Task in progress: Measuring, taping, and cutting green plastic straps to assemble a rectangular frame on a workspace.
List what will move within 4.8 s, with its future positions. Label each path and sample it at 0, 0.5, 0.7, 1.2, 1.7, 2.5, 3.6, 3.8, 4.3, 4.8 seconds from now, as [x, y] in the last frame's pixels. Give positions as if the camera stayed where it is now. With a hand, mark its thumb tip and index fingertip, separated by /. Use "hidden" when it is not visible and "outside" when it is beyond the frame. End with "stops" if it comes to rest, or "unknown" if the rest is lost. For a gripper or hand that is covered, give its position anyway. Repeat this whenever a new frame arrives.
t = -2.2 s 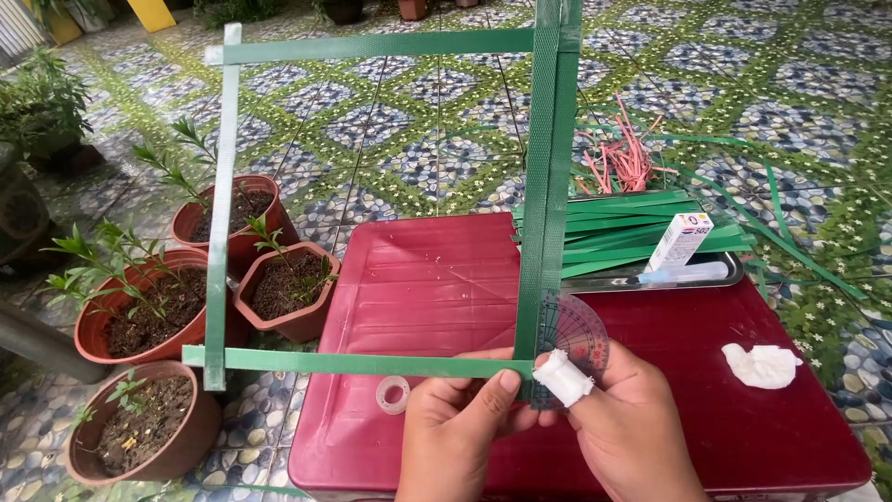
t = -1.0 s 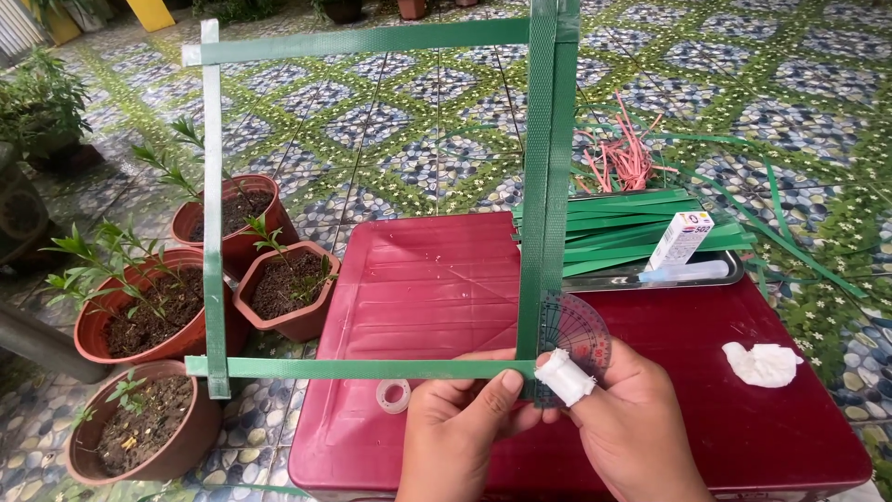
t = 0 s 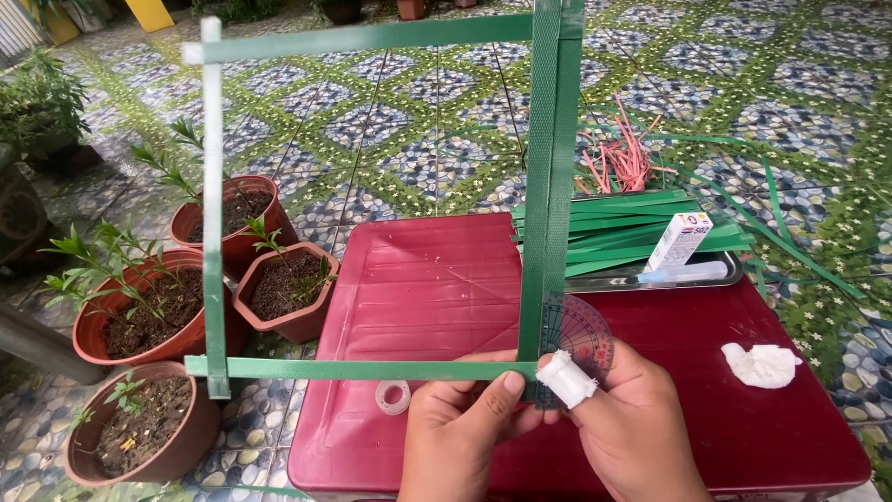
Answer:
green plastic strap frame: [548, 195] [549, 199] [552, 195] [532, 202] [469, 231] [455, 234] [460, 258] [459, 263] [461, 258] [467, 245]
clear plastic protractor: [577, 336] [577, 337] [577, 338] [574, 348] [538, 381] [531, 388] [522, 375] [519, 375] [522, 373] [534, 373]
left hand: [520, 379]/[531, 357] [520, 378]/[532, 359] [520, 378]/[533, 362] [485, 396]/[487, 421] [476, 357]/[497, 345] [473, 368]/[504, 359] [464, 357]/[488, 366] [463, 358]/[479, 372] [467, 355]/[486, 369] [484, 349]/[511, 333]
right hand: [543, 364]/[548, 366] [543, 364]/[548, 366] [544, 367]/[546, 365] [542, 373]/[544, 363] [493, 399]/[489, 357] [491, 409]/[487, 356] [495, 401]/[489, 392] [491, 401]/[488, 395] [498, 405]/[496, 402] [507, 404]/[503, 388]

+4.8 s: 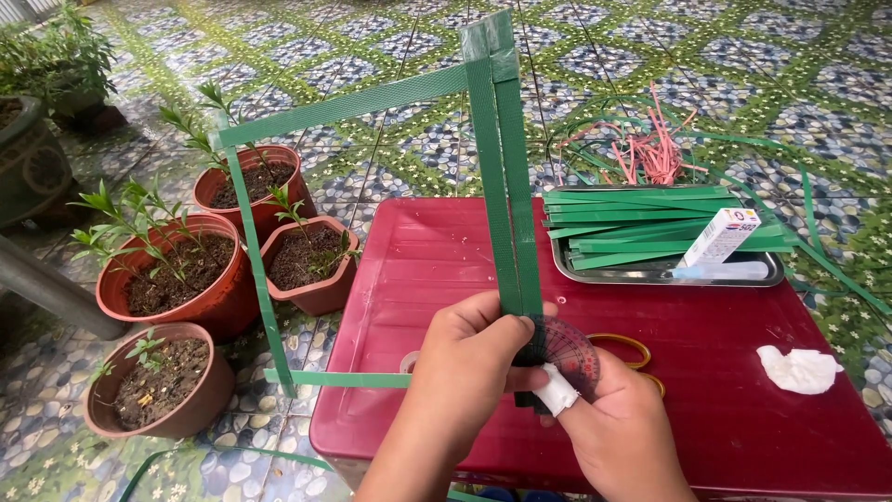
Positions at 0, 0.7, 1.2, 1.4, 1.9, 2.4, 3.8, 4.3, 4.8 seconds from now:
green plastic strap frame: [510, 220] [498, 220] [497, 226] [502, 223] [495, 240] stops
clear plastic protractor: [567, 356] [566, 360] [563, 349] [561, 347] [552, 352] stops
left hand: [526, 326]/[553, 312] [520, 324]/[548, 305] [518, 316]/[544, 301] [517, 316]/[497, 352] [511, 330]/[503, 348] [504, 331]/[505, 346] [507, 331]/[522, 340] stops
right hand: [538, 385]/[533, 369] [529, 376]/[538, 339] [534, 371]/[524, 355] [539, 370]/[530, 371] [532, 375]/[523, 361] [525, 379]/[518, 368] stops

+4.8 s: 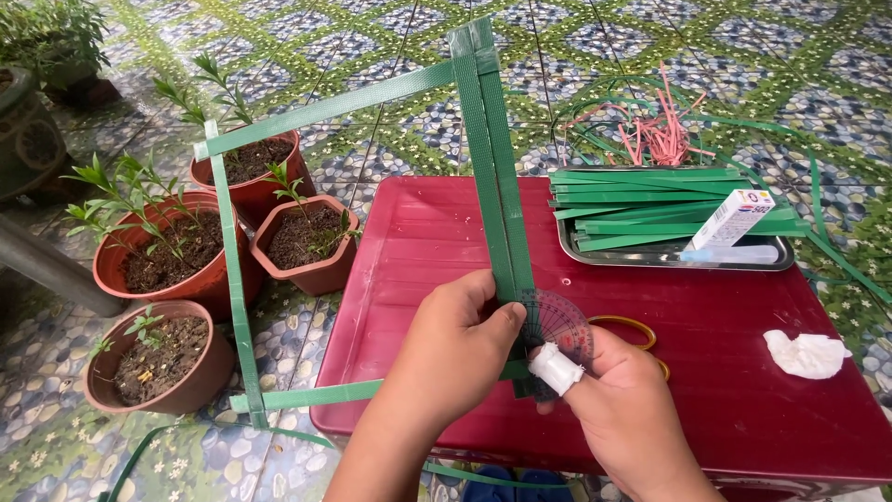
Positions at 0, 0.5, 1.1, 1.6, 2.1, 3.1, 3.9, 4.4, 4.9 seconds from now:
green plastic strap frame: [502, 212] [501, 212] [501, 211] [500, 211] [499, 209] [493, 206] [466, 208] [563, 245] [591, 246]
clear plastic protractor: [560, 333] [559, 332] [561, 332] [560, 332] [560, 334] [565, 334] [568, 329] [625, 290] [623, 290]
left hand: [513, 308]/[525, 320] [512, 308]/[527, 321] [513, 309]/[522, 324] [511, 310]/[526, 321] [512, 309]/[527, 323] [520, 301]/[547, 285] [500, 293]/[523, 284] [550, 341]/[582, 341] [565, 361]/[571, 385]
right hand: [534, 355]/[527, 348] [537, 355]/[527, 340] [537, 355]/[528, 347] [536, 355]/[527, 348] [536, 355]/[529, 351] [536, 358]/[534, 334] [560, 345]/[560, 333] [607, 310]/[611, 291] [602, 310]/[605, 296]

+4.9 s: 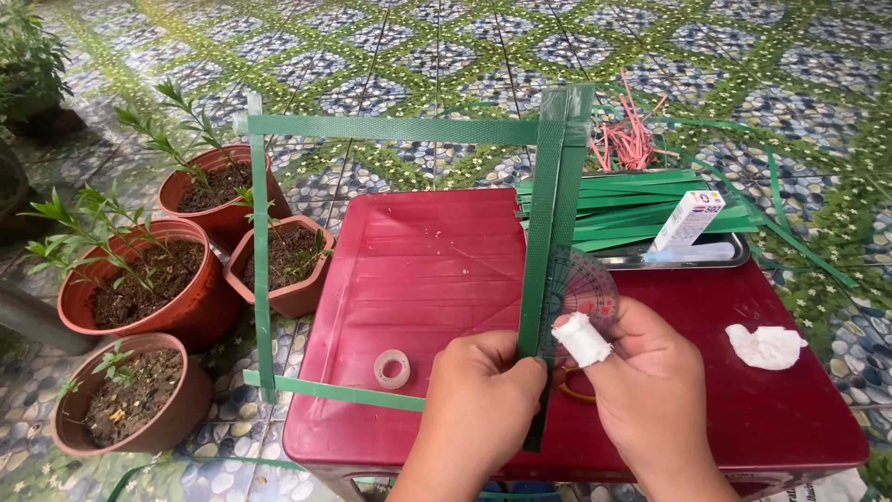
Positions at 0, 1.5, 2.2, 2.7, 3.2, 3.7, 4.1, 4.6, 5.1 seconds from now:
green plastic strap frame: [546, 258] [545, 262] [546, 263] [545, 263] [525, 283] [494, 287] [490, 287] [476, 284] [469, 292]
clear plastic protractor: [581, 298] [580, 300] [580, 299] [581, 299] [566, 317] [541, 337] [538, 341] [527, 346] [582, 312]
left hand: [529, 373]/[534, 397] [532, 371]/[547, 391] [534, 371]/[556, 386] [535, 370]/[558, 384] [501, 340]/[538, 326] [498, 301]/[508, 324] [496, 305]/[499, 331] [480, 311]/[509, 294] [472, 315]/[500, 311]
right hand: [562, 319]/[566, 305] [562, 323]/[555, 316] [562, 325]/[552, 316] [565, 323]/[555, 314] [545, 343]/[540, 331] [516, 368]/[515, 334] [511, 369]/[514, 326] [502, 375]/[504, 341] [567, 333]/[568, 312]

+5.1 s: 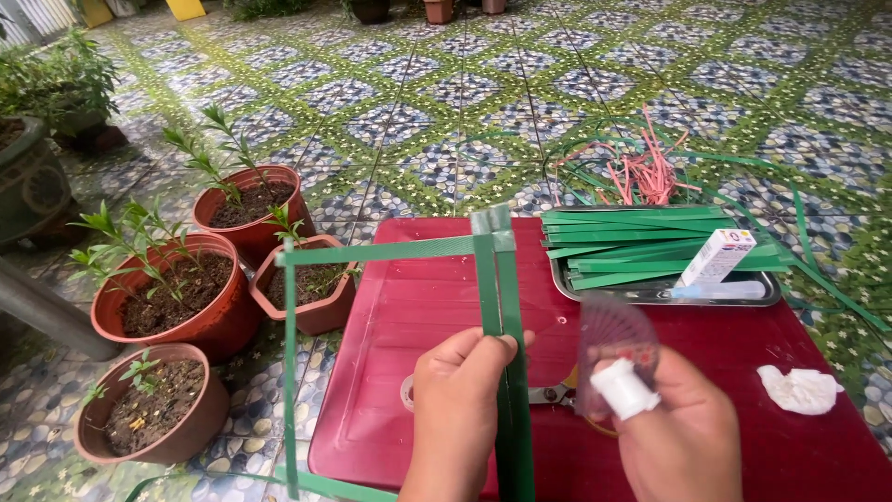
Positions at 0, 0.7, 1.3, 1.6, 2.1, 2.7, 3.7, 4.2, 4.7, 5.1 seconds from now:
green plastic strap frame: [503, 321] [576, 365] [577, 368] [577, 369] [578, 401] [532, 427] [519, 432] [525, 432] stops
clear plastic protractor: [615, 346] [626, 319] [625, 321] [627, 321] [619, 342] [568, 371] [566, 356] [563, 354] stops
left hand: [507, 344]/[534, 341] [584, 396]/[609, 403] [585, 399]/[613, 394] [585, 399]/[610, 401] [562, 379]/[586, 354] [527, 333]/[521, 350] [511, 335]/[500, 356] [515, 334]/[501, 355] [517, 335]/[504, 367] [517, 335]/[503, 365]
right hand: [598, 366]/[600, 345] [608, 347]/[603, 335] [604, 351]/[602, 351] [606, 351]/[601, 351] [598, 366]/[586, 352] [547, 396]/[542, 365] [560, 380]/[566, 368] [554, 380]/[560, 370] stops

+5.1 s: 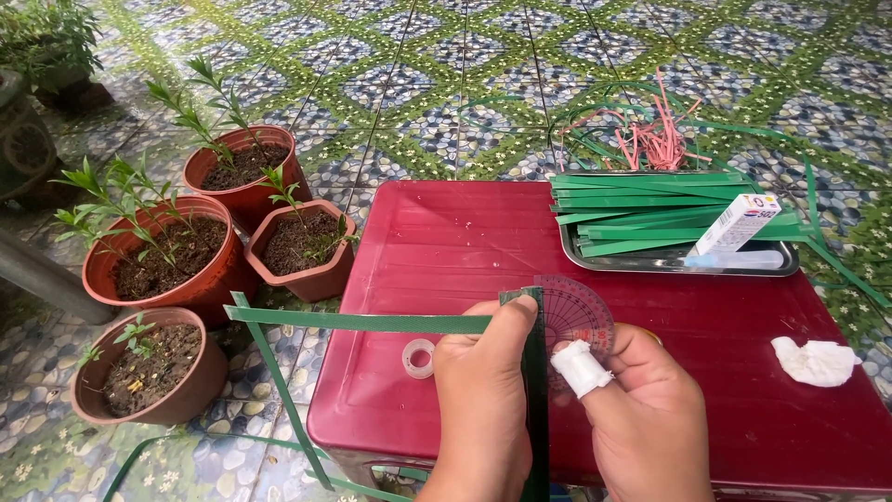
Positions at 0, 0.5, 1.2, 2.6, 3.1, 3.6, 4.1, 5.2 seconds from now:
green plastic strap frame: [537, 400] [537, 401] [536, 402] [521, 402] [522, 403] [522, 404] [512, 396] [442, 247]
clear plastic protractor: [571, 323] [571, 324] [587, 317] [559, 330] [560, 328] [560, 328] [606, 312] [728, 333]
left hand: [529, 298]/[514, 329] [531, 296]/[512, 328] [538, 301]/[525, 341] [521, 300]/[507, 333] [524, 302]/[510, 332] [524, 301]/[513, 334] [513, 297]/[496, 330] [527, 299]/[503, 267]
right hand: [561, 347]/[568, 337] [559, 345]/[565, 339] [580, 343]/[585, 331] [551, 357]/[555, 340] [555, 360]/[561, 339] [554, 361]/[561, 340] [621, 348]/[616, 322] [759, 338]/[742, 312]

